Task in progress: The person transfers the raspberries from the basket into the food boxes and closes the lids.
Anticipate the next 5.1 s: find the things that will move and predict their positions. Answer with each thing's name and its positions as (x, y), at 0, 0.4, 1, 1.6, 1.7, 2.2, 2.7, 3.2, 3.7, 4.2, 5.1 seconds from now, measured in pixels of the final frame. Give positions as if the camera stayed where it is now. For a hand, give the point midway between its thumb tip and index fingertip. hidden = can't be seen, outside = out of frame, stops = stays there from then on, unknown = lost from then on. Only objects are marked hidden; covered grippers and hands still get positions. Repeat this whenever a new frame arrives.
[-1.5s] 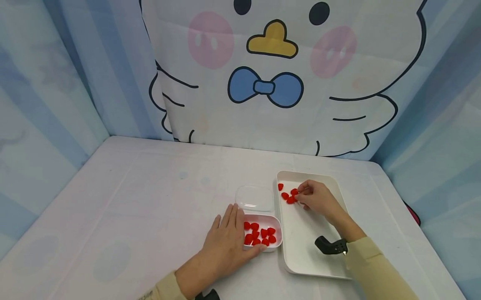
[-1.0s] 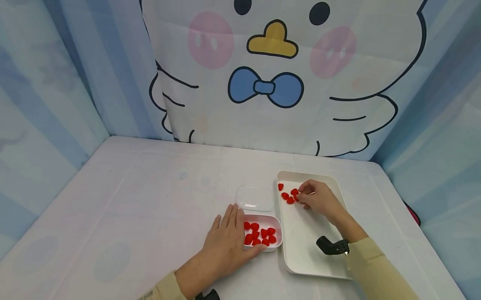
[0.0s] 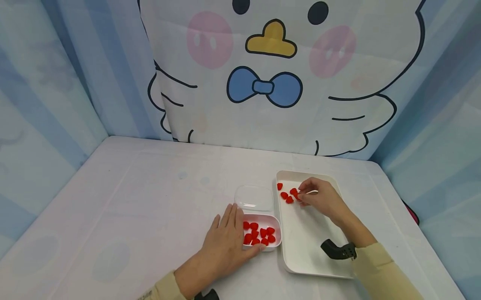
red raspberry: (298, 197) (296, 198) (289, 200) (278, 205) (276, 207) (269, 214) (265, 220) (261, 223) stops
right hand: (299, 192) (296, 191) (291, 193) (281, 201) (279, 203) (271, 212) (267, 218) (267, 218) (271, 211) (284, 194) (297, 187)

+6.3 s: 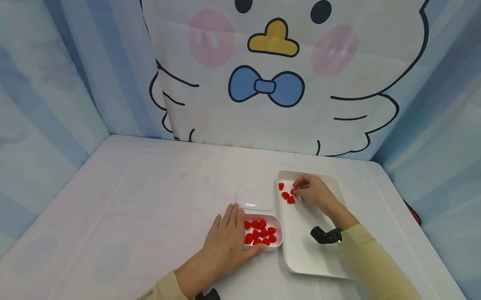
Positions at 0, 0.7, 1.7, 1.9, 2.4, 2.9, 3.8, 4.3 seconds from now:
red raspberry: (294, 192) (294, 192) (297, 190) (297, 190) (291, 192) (285, 198) (275, 210) (269, 217)
right hand: (294, 188) (295, 190) (297, 187) (297, 187) (292, 189) (286, 196) (276, 208) (270, 214)

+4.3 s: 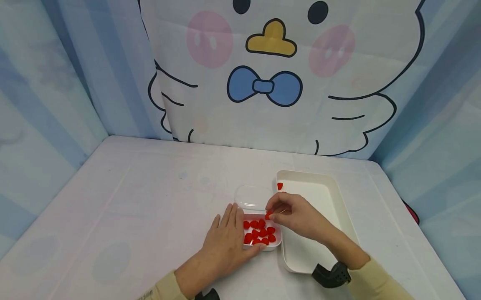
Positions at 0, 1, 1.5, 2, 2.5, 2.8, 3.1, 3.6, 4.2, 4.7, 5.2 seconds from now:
red raspberry: (268, 216) (261, 231) (258, 234) stops
right hand: (269, 214) (260, 230) (261, 228) (268, 215) (277, 201) (286, 195) (291, 193) (295, 194) (290, 196) stops

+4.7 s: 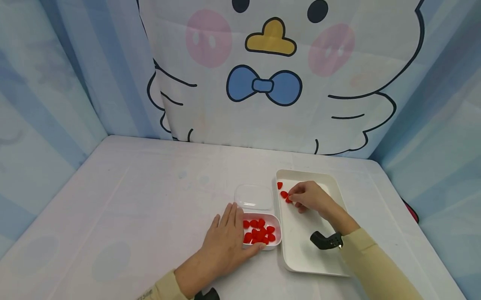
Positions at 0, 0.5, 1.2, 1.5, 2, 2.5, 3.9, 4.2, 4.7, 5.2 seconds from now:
red raspberry: (289, 200) (288, 201) (289, 200) (289, 199) (287, 199) (284, 201) (267, 216) (263, 223) stops
right hand: (289, 196) (289, 197) (290, 197) (290, 196) (288, 196) (285, 197) (269, 213) (267, 217) (271, 210) (280, 194)

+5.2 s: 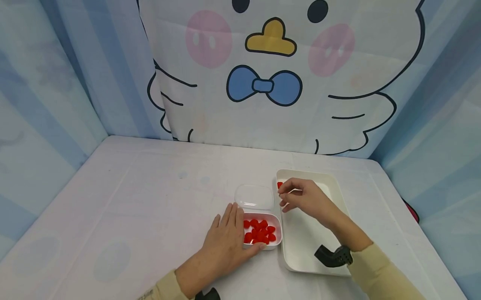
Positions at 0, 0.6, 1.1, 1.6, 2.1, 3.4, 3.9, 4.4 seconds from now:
right hand: (281, 194) (290, 187) (290, 188) (287, 189) stops

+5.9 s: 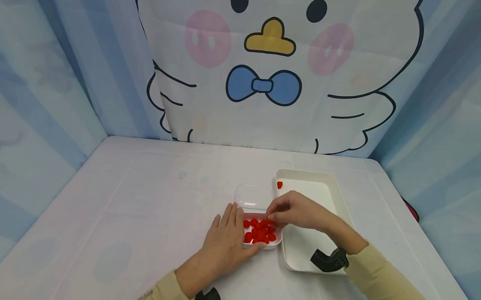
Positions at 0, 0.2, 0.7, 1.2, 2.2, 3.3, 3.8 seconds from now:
red raspberry: (271, 222) (269, 224) (266, 228) (264, 232) stops
right hand: (269, 218) (268, 220) (267, 220) (272, 208) (287, 190) (287, 181) (284, 181)

